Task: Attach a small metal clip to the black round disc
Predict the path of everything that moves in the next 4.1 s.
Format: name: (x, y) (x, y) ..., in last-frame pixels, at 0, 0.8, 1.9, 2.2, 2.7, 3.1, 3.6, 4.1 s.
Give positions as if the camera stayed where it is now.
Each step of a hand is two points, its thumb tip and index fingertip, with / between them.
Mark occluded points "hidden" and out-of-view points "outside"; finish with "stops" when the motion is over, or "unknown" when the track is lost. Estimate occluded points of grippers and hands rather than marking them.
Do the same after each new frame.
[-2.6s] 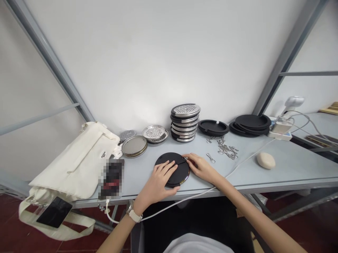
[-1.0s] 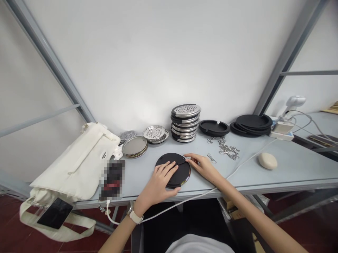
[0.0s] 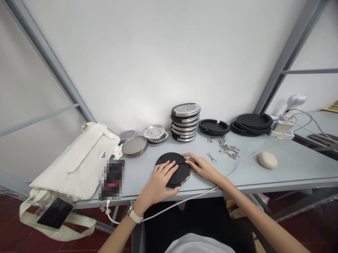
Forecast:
right hand: (187, 161)/(181, 156) (187, 161)/(182, 158) (188, 159)/(184, 158) (189, 159)/(189, 160) (189, 158)/(188, 160) (189, 159)/(186, 160) (189, 159)/(181, 157) (188, 161)/(181, 157)

